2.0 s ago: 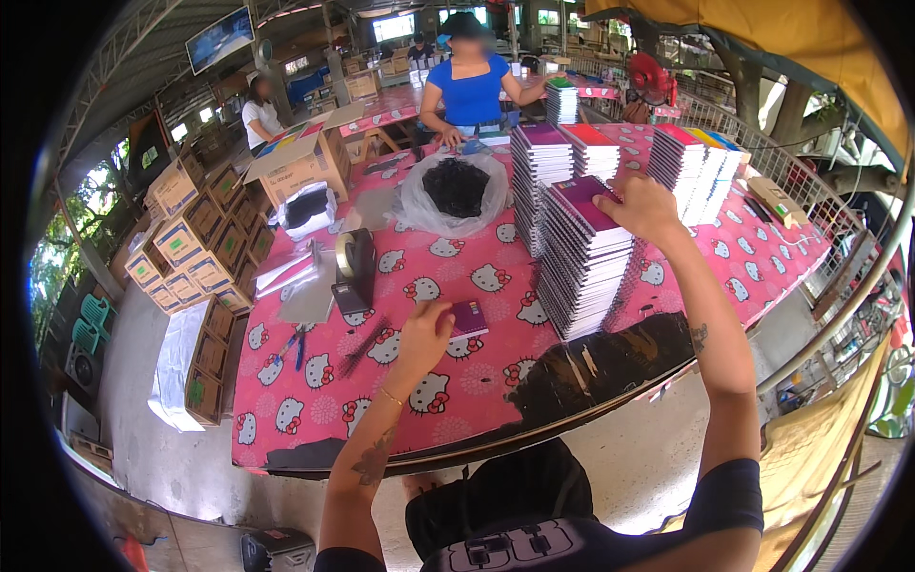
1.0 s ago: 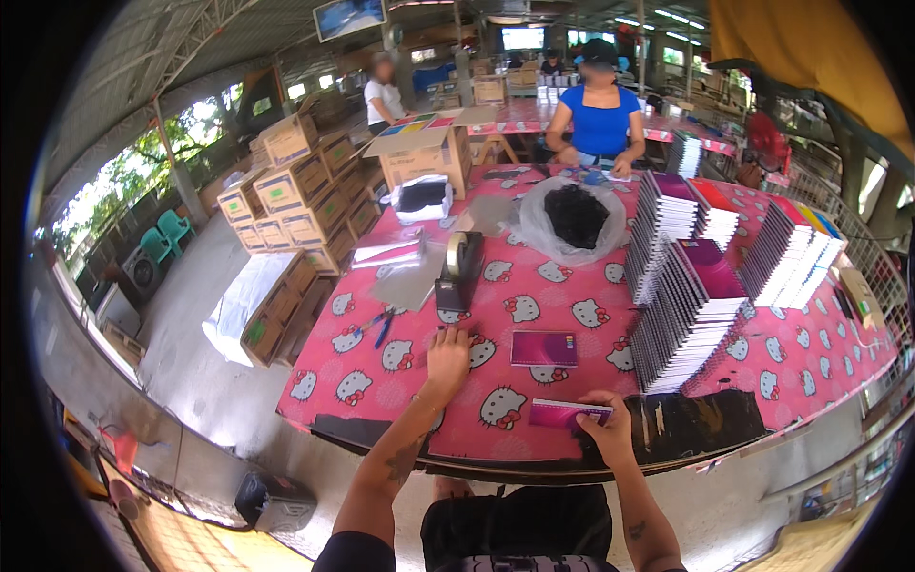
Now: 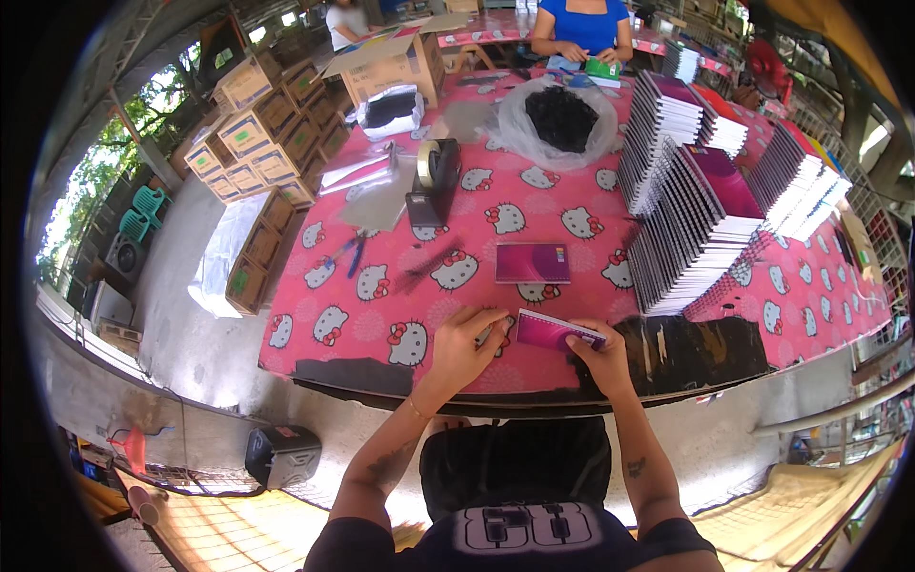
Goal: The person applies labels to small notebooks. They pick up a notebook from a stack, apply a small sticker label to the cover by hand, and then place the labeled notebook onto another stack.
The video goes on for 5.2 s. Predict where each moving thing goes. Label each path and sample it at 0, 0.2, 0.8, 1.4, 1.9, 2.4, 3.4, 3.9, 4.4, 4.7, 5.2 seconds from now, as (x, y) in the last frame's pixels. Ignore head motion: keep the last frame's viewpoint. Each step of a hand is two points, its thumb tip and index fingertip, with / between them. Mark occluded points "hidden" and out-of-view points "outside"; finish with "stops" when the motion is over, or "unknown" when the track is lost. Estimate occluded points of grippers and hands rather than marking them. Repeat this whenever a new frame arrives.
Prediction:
small purple notebook: (559, 333) (560, 334) (556, 341) (565, 343) (558, 342) (543, 349) (536, 351) (543, 341) (591, 298) (733, 184) (724, 179)
thin black spiral coil: (489, 333) (490, 325) (501, 317) (501, 312) (500, 308) (509, 321) (530, 333) (542, 328) hidden hidden hidden
left hand: (499, 325)/(504, 311) (502, 321)/(504, 309) (526, 332)/(526, 304) (548, 358)/(534, 300) (551, 373)/(544, 321) (558, 377)/(542, 321) (560, 381)/(556, 335) (560, 344)/(560, 334) (577, 302)/(587, 286) (698, 172)/(715, 166) (537, 269)/(547, 254)
right hand: (569, 338)/(569, 324) (570, 340)/(568, 326) (567, 345)/(566, 330) (566, 345)/(566, 328) (563, 339)/(564, 323) (551, 345)/(547, 326) (544, 350)/(544, 331) (582, 344)/(581, 336) (633, 316)/(647, 294) (734, 224)/(743, 191) (776, 321)/(789, 294)

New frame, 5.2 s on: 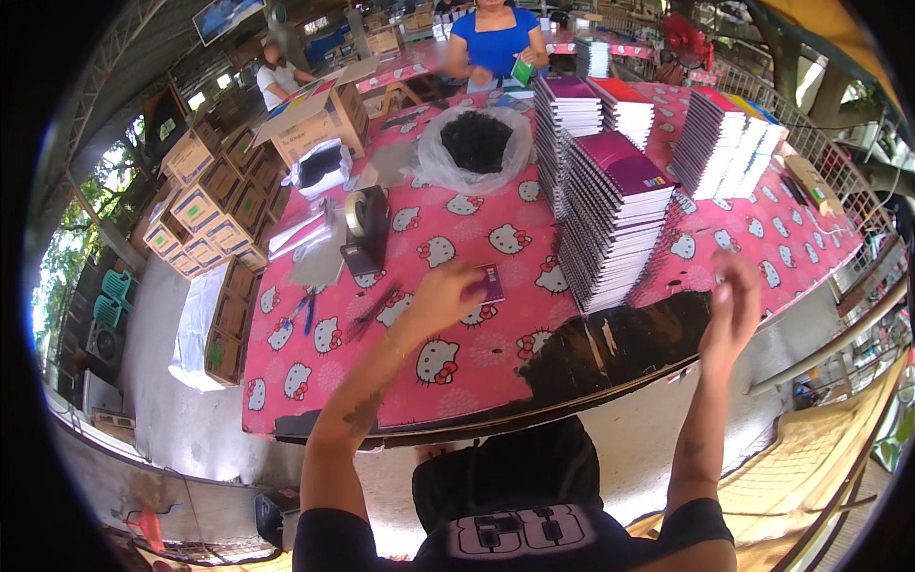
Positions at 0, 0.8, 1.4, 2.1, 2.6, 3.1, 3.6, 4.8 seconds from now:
small purple notebook: (473, 287) (503, 354) (502, 353) (500, 357) (495, 365) (497, 367) (495, 356) (489, 355)
thin black spiral coil: hidden hidden (436, 357) (444, 347) (435, 347) (447, 351) (460, 342) (489, 343)
left hand: (472, 292)/(479, 276) (384, 292)/(376, 286) (449, 352)/(448, 340) (471, 352)/(469, 332) (486, 355)/(451, 304) (498, 346)/(458, 294) (514, 376)/(487, 326) (509, 356)/(505, 344)
right hand: (711, 286)/(720, 257) (517, 356)/(516, 333) (514, 359)/(506, 342) (514, 363)/(508, 347) (499, 365)/(492, 347) (499, 367)/(492, 350) (498, 360)/(491, 344) (529, 349)/(526, 344)

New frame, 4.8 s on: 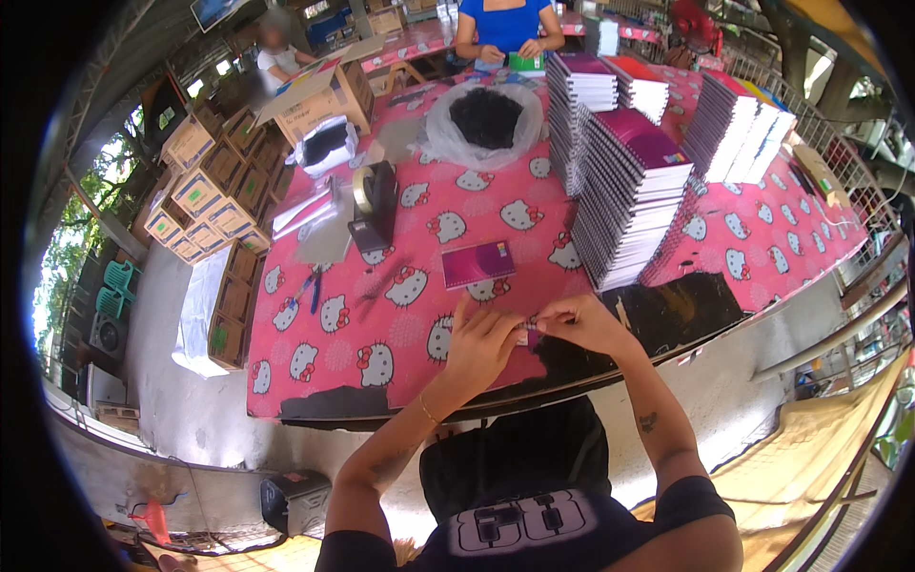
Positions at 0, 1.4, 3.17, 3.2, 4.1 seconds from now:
small purple notebook: (502, 333) (643, 133) stops
small purple notebook: (478, 263) (478, 263) (498, 326) (495, 326) (497, 334)
thin black spiral coil: hidden hidden (401, 315) (411, 315) (443, 325)
left hand: (522, 334)/(517, 321) (499, 179)/(492, 179) (420, 309)/(416, 293) (420, 309)/(415, 291) (456, 325)/(454, 313)
right hand: (542, 327)/(539, 322) (726, 181)/(724, 151) (511, 328)/(509, 316) stops

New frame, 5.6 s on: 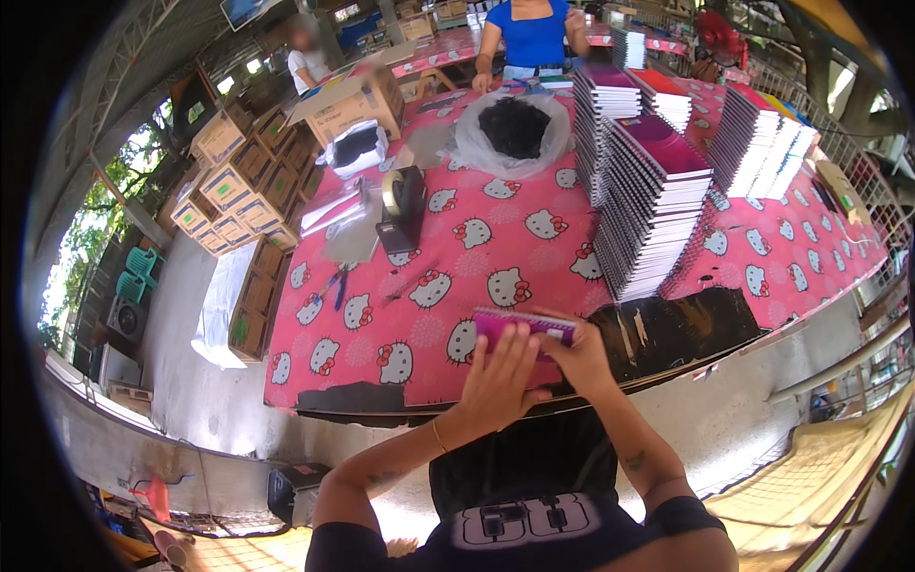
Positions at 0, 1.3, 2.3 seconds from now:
small purple notebook: (523, 330) (515, 341) (667, 148)
left hand: (545, 378)/(525, 323) (543, 344)/(540, 331) (634, 158)/(653, 149)
right hand: (535, 337)/(532, 313) (560, 336)/(553, 326) (681, 182)/(692, 149)

